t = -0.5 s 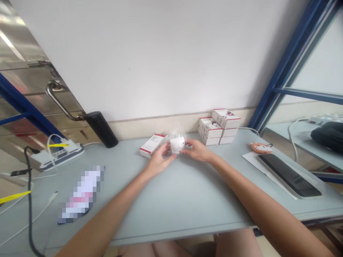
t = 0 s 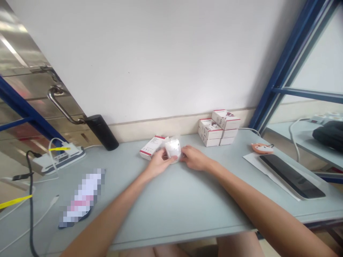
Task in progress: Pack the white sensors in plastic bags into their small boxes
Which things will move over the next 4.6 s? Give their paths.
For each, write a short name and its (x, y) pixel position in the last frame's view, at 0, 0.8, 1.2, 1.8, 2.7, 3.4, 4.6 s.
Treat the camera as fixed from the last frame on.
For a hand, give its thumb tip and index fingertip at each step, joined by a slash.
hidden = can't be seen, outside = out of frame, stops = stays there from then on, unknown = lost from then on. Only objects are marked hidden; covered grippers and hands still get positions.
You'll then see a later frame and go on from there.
white sensor in clear plastic bag: (173, 148) (163, 141) (171, 141) (175, 141) (183, 142) (184, 136) (187, 141)
small white and red box: (151, 147) (151, 147) (151, 147) (151, 147) (155, 144) (173, 151) (178, 152)
left hand: (178, 155)/(174, 147) (161, 141)/(162, 140) (171, 146)/(171, 138) (168, 144)/(165, 141) (159, 148)/(156, 141) (176, 159)/(173, 140) (171, 158)/(176, 143)
right hand: (182, 159)/(181, 160) (180, 138)/(174, 141) (180, 142)/(183, 145) (187, 138)/(187, 141) (196, 133)/(193, 132) (191, 136)/(187, 137) (186, 148)/(189, 131)

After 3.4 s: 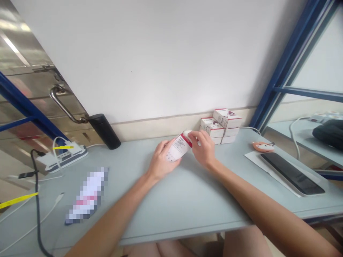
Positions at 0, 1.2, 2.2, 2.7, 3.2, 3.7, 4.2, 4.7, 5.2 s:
white sensor in clear plastic bag: (187, 135) (189, 140) (183, 144) (180, 146) hidden hidden hidden hidden hidden
small white and red box: (177, 148) (182, 149) (174, 142) (183, 145) (176, 146) (176, 145) (177, 146) (174, 142) (172, 145)
left hand: (179, 157)/(176, 139) (174, 157)/(179, 142) (176, 154)/(166, 131) (180, 158)/(168, 136) (177, 155)/(166, 136) (176, 155)/(169, 137) (175, 155)/(177, 144) (176, 155)/(178, 143) (174, 153)/(173, 139)
right hand: (193, 135)/(189, 136) (188, 147)/(191, 130) (183, 145)/(173, 134) (210, 126)/(207, 123) (186, 143)/(178, 141) (178, 150)/(171, 146) (213, 127)/(212, 123) (196, 131)/(190, 128) (183, 142)/(175, 135)

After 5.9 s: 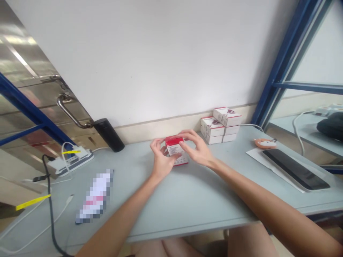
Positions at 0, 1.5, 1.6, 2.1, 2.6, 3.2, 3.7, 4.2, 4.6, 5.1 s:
small white and red box: (176, 151) (158, 142) (158, 142) (163, 140) stops
small white and red box: (212, 127) (205, 126) (204, 126) (181, 128) (181, 150) (192, 158) (188, 157) (178, 148) (181, 145) (188, 151)
left hand: (180, 154)/(164, 139) (156, 151)/(164, 142) (154, 152)/(162, 142) (159, 151)/(164, 142) (167, 142)/(175, 137) (188, 165)/(179, 142) (179, 153)/(170, 145) (181, 154)/(176, 152) (176, 155)/(179, 140) (185, 157)/(181, 145)
right hand: (180, 142)/(177, 137) (209, 134)/(204, 126) (205, 133)/(201, 127) (194, 128)/(188, 128) (177, 153)/(177, 135) (185, 135)/(188, 147) (184, 144)/(184, 144) (181, 144)/(180, 144) (189, 138)/(189, 139) (207, 125)/(208, 128)

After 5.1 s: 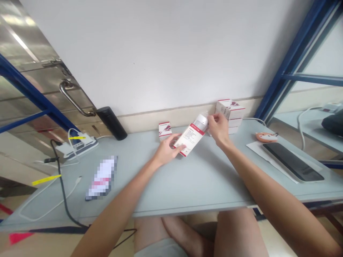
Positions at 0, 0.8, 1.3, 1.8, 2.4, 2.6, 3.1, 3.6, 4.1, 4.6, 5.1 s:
white sensor with antenna: (201, 123) (195, 128) (182, 132) (189, 134) (180, 137) (177, 138) (179, 140) (181, 144) (183, 146) stops
clear plastic bag: (203, 120) (198, 124) (185, 128) (198, 124) (184, 123) (184, 123) hidden hidden hidden hidden hidden
left hand: (186, 146)/(183, 135) (186, 138)/(182, 127) (174, 130)/(179, 128) (178, 133)/(189, 134) (173, 132)/(186, 131) (173, 134)/(185, 132) (173, 137)/(183, 132) (177, 139)/(190, 140) (175, 141)/(190, 142) (174, 143)/(188, 142) (175, 143)/(189, 145)
right hand: (209, 117)/(211, 119) (207, 117)/(209, 121) (192, 120)/(196, 126) (201, 114)/(206, 114) (191, 128)/(188, 122) (190, 129)/(186, 119) (190, 125)/(193, 138) (209, 108)/(205, 114) (230, 99)/(226, 105) (227, 102)/(230, 111) (225, 103)/(226, 109)

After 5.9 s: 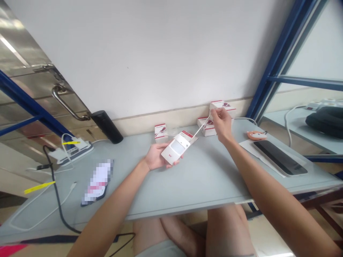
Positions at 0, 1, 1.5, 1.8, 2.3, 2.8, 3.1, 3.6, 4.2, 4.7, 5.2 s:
white sensor with antenna: (176, 148) (171, 144) (165, 139) (148, 133) (162, 139) (161, 138) (164, 140) (168, 140) (166, 138) (164, 139) (164, 139)
clear plastic bag: hidden hidden hidden (169, 132) (186, 116) (185, 117) (182, 119) (179, 117) (185, 116) (181, 119) (173, 118)
left hand: (170, 144)/(183, 146) (166, 136)/(177, 133) (159, 135)/(170, 132) (143, 132)/(154, 126) (156, 135)/(168, 133) (156, 134)/(169, 129) (159, 136)/(171, 131) (163, 135)/(170, 125) (162, 135)/(166, 122) (159, 136)/(169, 128) (160, 135)/(166, 129)

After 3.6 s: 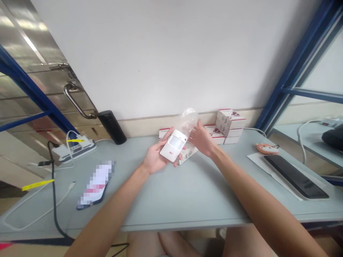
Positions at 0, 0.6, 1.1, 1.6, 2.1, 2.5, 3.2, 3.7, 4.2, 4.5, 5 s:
white sensor with antenna: (174, 146) (172, 143) (170, 144) (169, 145) (175, 139) (176, 138) (177, 137) (174, 140) (169, 141) (168, 140) (171, 141)
clear plastic bag: (187, 123) (194, 122) (189, 126) (181, 124) (178, 120) (181, 123) (175, 127) (173, 136) (167, 139) (168, 140) (173, 141)
left hand: (169, 141)/(176, 130) (168, 140)/(172, 127) (164, 141)/(174, 133) (165, 140)/(172, 134) (175, 141)/(174, 135) (172, 140)/(169, 131) (175, 147)/(175, 140) (174, 145)/(173, 138) (173, 142)/(170, 139) (164, 138)/(166, 132) (167, 143)/(165, 137)
right hand: (196, 120)/(185, 126) (184, 127)/(177, 136) (181, 132)/(175, 142) (178, 136)/(176, 144) (177, 135)/(175, 135) (177, 142)/(176, 138) (175, 143)/(175, 133) (174, 154)/(174, 146) (172, 152)/(176, 150) (177, 139)/(180, 141) (181, 131)/(183, 133)

